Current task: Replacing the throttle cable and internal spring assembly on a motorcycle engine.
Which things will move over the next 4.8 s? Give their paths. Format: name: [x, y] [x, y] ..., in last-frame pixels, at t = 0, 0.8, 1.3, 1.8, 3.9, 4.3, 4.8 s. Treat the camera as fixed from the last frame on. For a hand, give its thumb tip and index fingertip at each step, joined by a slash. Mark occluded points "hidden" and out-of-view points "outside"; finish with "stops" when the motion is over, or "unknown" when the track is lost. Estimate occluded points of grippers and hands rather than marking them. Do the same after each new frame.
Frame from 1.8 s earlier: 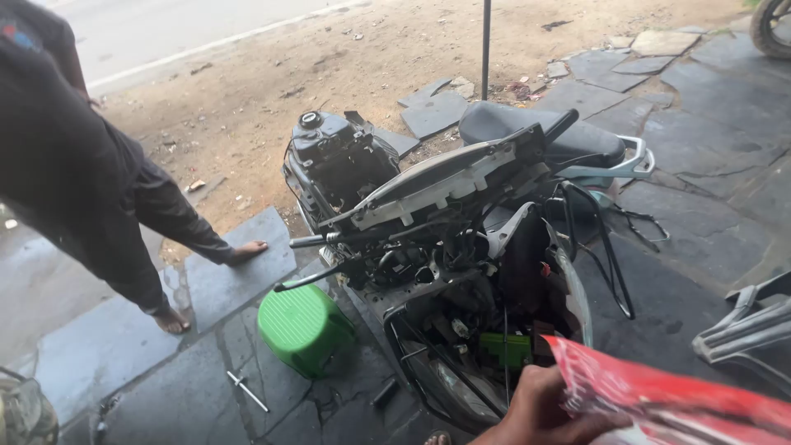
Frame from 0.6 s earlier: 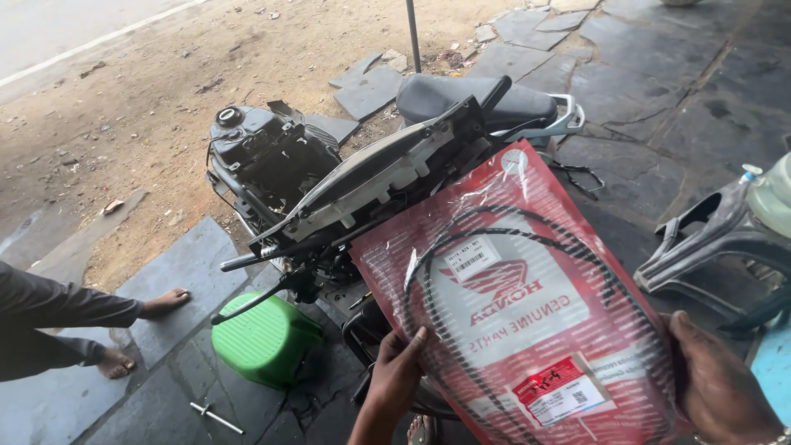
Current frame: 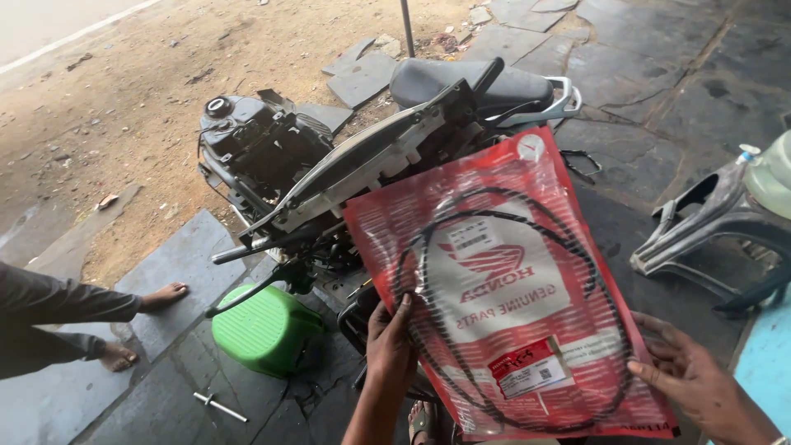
red Honda parts bag: [504, 294] [516, 283] [543, 275] [545, 327] [583, 392] [554, 378] [548, 382]
black throttle cable: [494, 215] [508, 198] [535, 190] [554, 274] hidden hidden hidden
left hand: [401, 298]/[409, 292] [421, 286]/[419, 256] [445, 262]/[453, 239] [434, 289]/[445, 289] unknown
right hand: [628, 353]/[629, 323] [652, 362]/[649, 346] [668, 366]/[666, 352] [685, 375]/[672, 365] [611, 257]/[609, 264] [579, 326]/[591, 328] [566, 343]/[589, 344]

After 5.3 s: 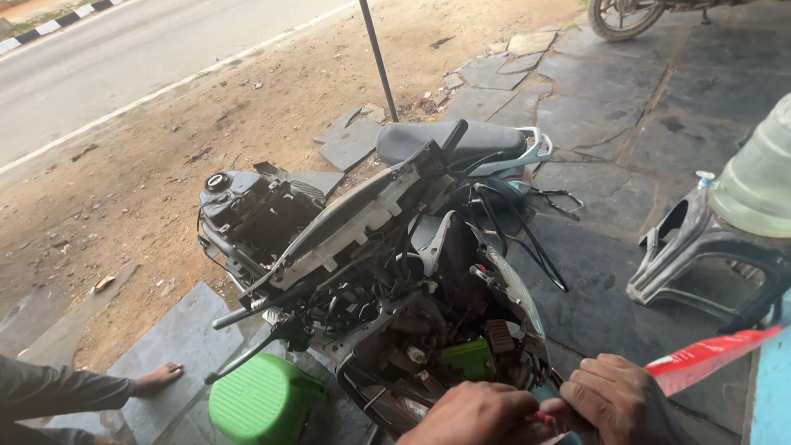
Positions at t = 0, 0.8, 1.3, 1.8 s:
red Honda parts bag: [556, 426] [520, 412] [492, 416] [526, 398]
left hand: [537, 429]/[521, 417] [495, 401]/[511, 403] [446, 410]/[440, 396] [480, 389]/[467, 414]
right hand: [547, 410]/[570, 393] [540, 433]/[533, 409] outside/[532, 423] [593, 432]/[572, 410]

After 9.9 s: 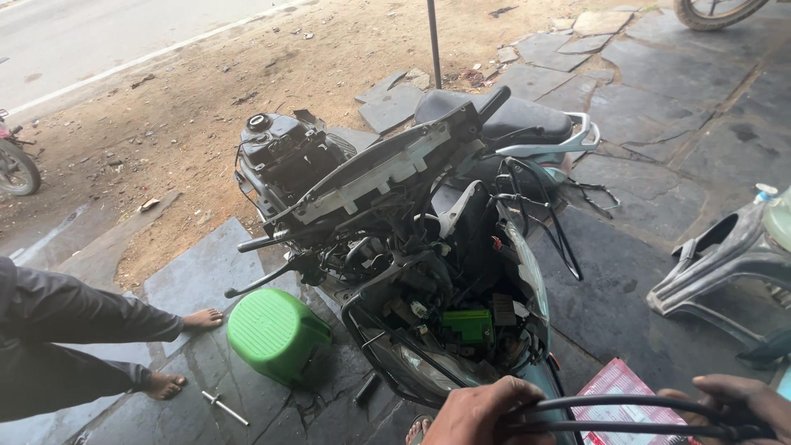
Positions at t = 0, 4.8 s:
black throttle cable: [618, 408] [505, 308]
left hand: [542, 429]/[533, 402] [559, 344]/[563, 342]

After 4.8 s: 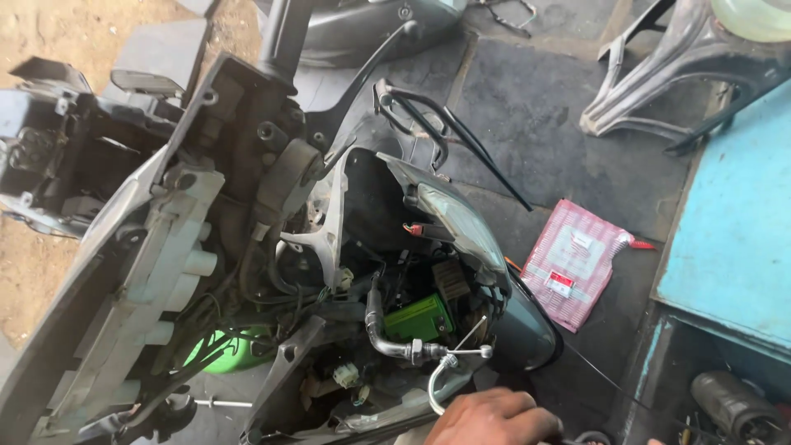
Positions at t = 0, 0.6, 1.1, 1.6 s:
black throttle cable: [451, 389] [605, 403] [603, 400] [675, 410]
left hand: outside/[543, 431] [384, 298]/[384, 281] [376, 288]/[377, 295] [374, 281]/[377, 278]

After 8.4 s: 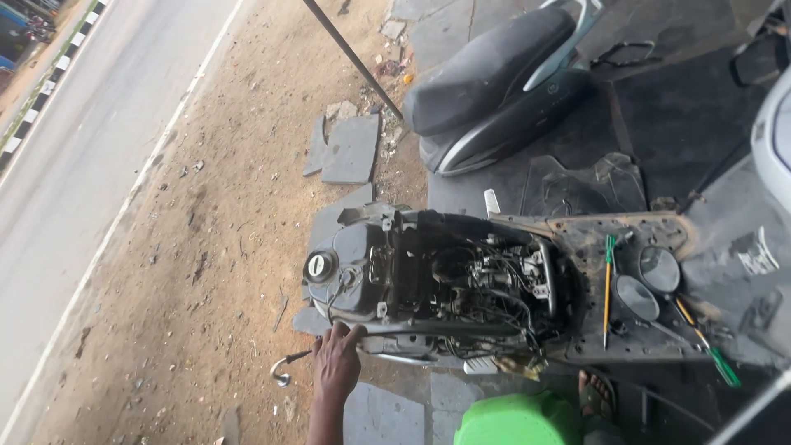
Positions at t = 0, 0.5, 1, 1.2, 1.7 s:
black throttle cable: [494, 344] [507, 259] [500, 275] [488, 246] [528, 253]
left hand: [348, 344]/[364, 329] [329, 280]/[345, 271] [341, 266]/[352, 258] [338, 256]/[347, 243] [386, 266]/[386, 255]

